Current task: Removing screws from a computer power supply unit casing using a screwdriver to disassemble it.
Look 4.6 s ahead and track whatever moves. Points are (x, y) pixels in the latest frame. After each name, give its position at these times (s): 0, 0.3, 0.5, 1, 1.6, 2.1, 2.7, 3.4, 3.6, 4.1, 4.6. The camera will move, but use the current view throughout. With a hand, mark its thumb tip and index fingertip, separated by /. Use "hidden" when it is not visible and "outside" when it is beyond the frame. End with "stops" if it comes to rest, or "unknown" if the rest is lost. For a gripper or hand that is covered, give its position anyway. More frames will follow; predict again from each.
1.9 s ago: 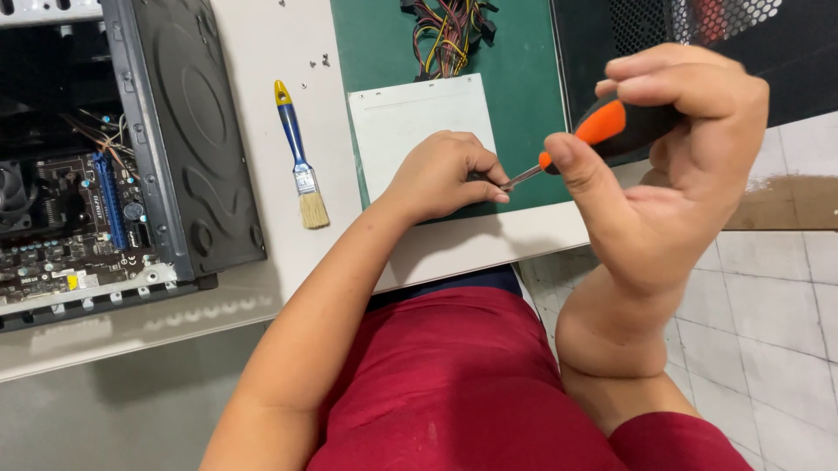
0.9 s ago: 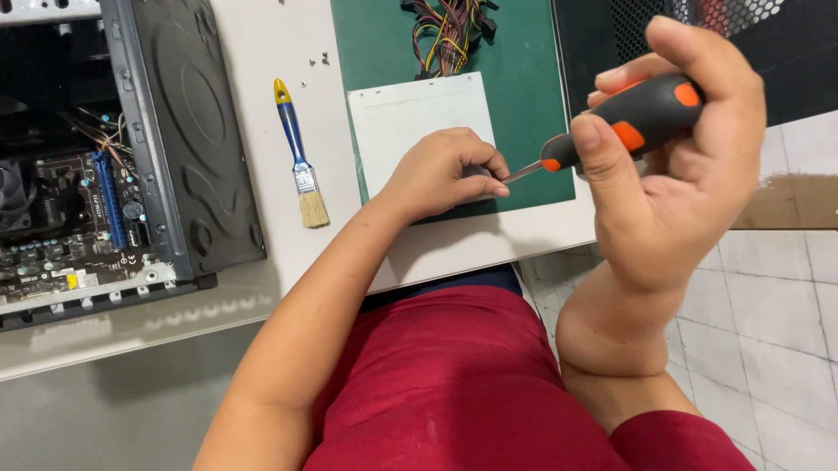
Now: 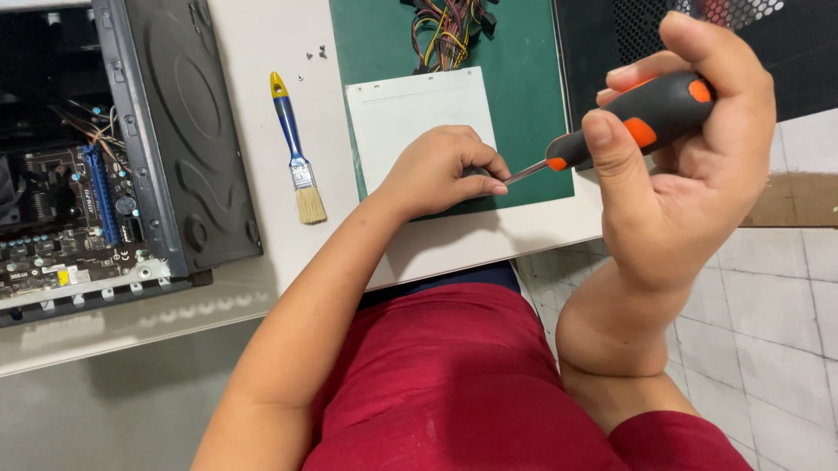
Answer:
orange and black screwdriver: (579, 147) (580, 154) (574, 157) (573, 152) (573, 152) (576, 165) (570, 157) (579, 141) (583, 173) (586, 153) (590, 142)
right hand: (595, 110)/(677, 31) (601, 123)/(653, 57) (572, 126)/(729, 59) (597, 133)/(662, 76) (583, 127)/(655, 75) (589, 112)/(693, 98) (604, 135)/(634, 89) (629, 137)/(689, 67) (607, 130)/(696, 68) (610, 111)/(765, 62) (586, 99)/(743, 9)

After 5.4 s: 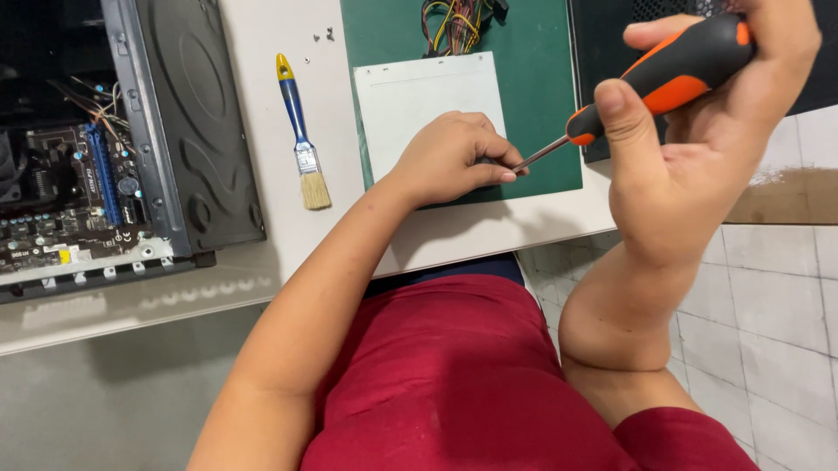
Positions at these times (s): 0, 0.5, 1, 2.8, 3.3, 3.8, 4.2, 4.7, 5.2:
orange and black screwdriver: (600, 118) (593, 131) hidden hidden hidden (772, 227) (800, 220) (635, 147) (466, 85)
small silver screw: (515, 170) (512, 172) (523, 174) (510, 178) hidden hidden hidden (548, 130) hidden
left hand: (513, 176)/(523, 171) (512, 183)/(518, 174) (521, 184)/(525, 176) (494, 172)/(497, 179) (481, 163)/(489, 173) (528, 122)/(535, 131) (548, 136)/(539, 119) (482, 192)/(479, 194) (400, 186)/(412, 181)
right hand: (606, 73)/outside (631, 95)/(691, 76) unknown

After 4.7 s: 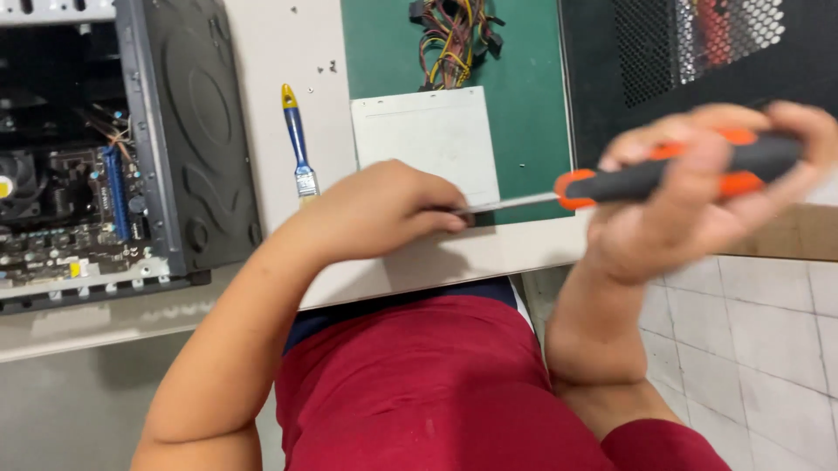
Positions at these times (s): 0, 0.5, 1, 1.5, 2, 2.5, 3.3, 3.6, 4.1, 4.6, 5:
orange and black screwdriver: (596, 187) (432, 128) (396, 154) (389, 178) (391, 203) (389, 211) (379, 239) (398, 233) (404, 222) (387, 203) (377, 226)
left hand: (458, 222)/(458, 222) (386, 212)/(398, 207) (386, 219)/(392, 213) (398, 217)/(402, 213) (400, 216)/(409, 207) (403, 215)/(406, 202) (414, 223)/(429, 210) (417, 228)/(418, 220) (418, 221)/(417, 210) (407, 215)/(393, 214) (401, 209)/(409, 206)
right hand: (715, 131)/(782, 123) (430, 44)/(478, 9) (368, 133)/(390, 82) (396, 167)/(398, 143) (398, 188)/(432, 152) (403, 224)/(412, 183) (444, 242)/(409, 270) (438, 231)/(425, 218) (417, 223)/(438, 202) (396, 201)/(398, 165) (408, 212)/(387, 197)

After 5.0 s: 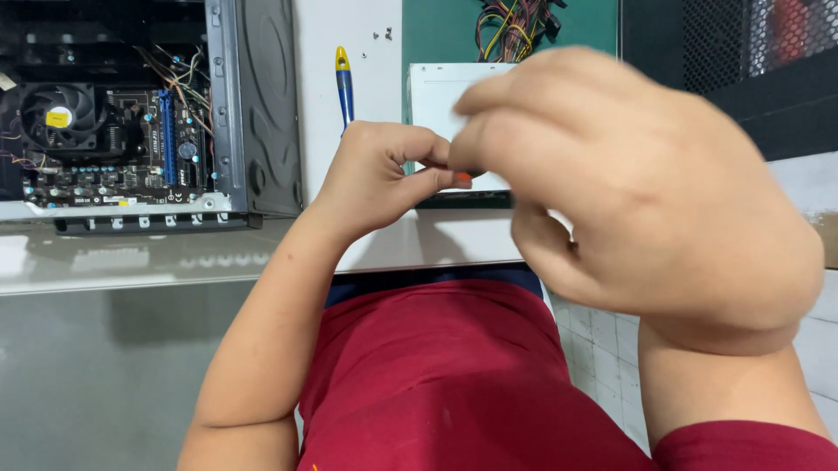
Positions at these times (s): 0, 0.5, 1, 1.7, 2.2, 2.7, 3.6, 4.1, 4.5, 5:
orange and black screwdriver: (466, 173) (472, 163) (480, 160) (473, 181) (466, 155) (472, 153) (633, 176) (686, 184) (687, 203) (691, 209)
small silver screw: hidden hidden hidden hidden hidden hidden hidden (577, 152) (581, 166) (575, 171)
left hand: (457, 178)/(466, 175) (453, 179)/(458, 176) (468, 193)/(464, 187) (458, 190)/(466, 179) (454, 190)/(453, 179) (453, 196)/(445, 188) (451, 179)/(454, 137) (447, 168)/(455, 146) (450, 168)/(457, 150) (515, 226)/(534, 208)
right hand: (500, 160)/(481, 144) (459, 182)/(493, 129) (460, 165)/(494, 123) (488, 179)/(473, 161) (473, 164)/(464, 92) (421, 159)/(458, 72) unknown

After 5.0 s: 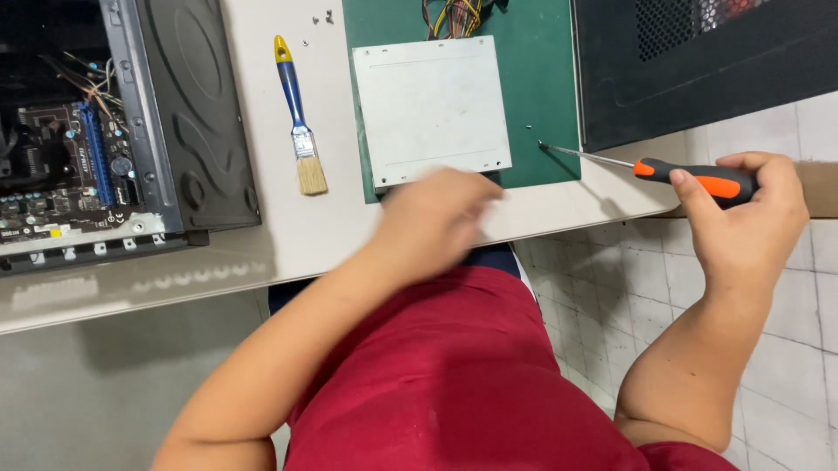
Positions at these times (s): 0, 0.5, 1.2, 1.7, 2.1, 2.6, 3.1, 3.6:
orange and black screwdriver: (657, 171) (655, 185) (685, 178) (611, 224) (648, 195) (593, 36) (603, 1) outside
small silver screw: (541, 144) (565, 155) (529, 136) stops
left hand: (482, 208)/(499, 188) (552, 214)/(562, 147) (454, 250)/(469, 236) (397, 213)/(358, 118) (398, 209)/(378, 83) (465, 59)/(482, 33) (471, 42)/(505, 39) (463, 51)/(505, 37)
right hand: (678, 174)/(725, 165) (670, 199)/(707, 190) (721, 207)/(788, 192) (639, 246)/(712, 218) (701, 206)/(762, 189) (622, 22)/(680, 6) outside outside

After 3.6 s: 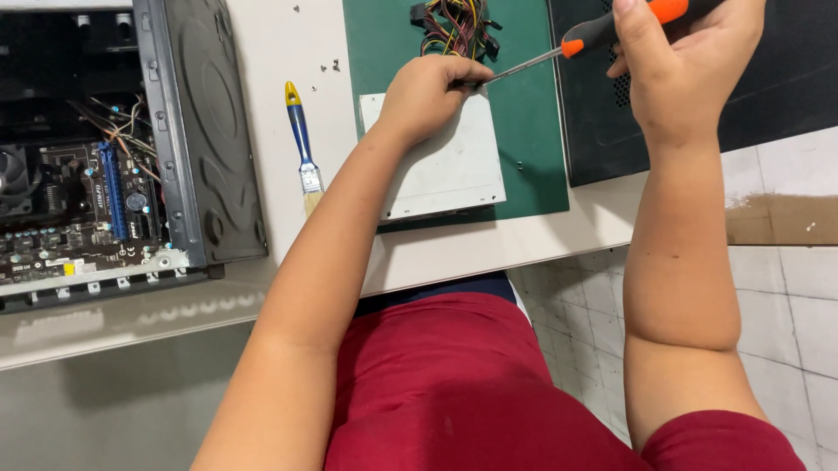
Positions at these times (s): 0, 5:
left hand: (455, 92)/(494, 80) (507, 83)/(509, 78)

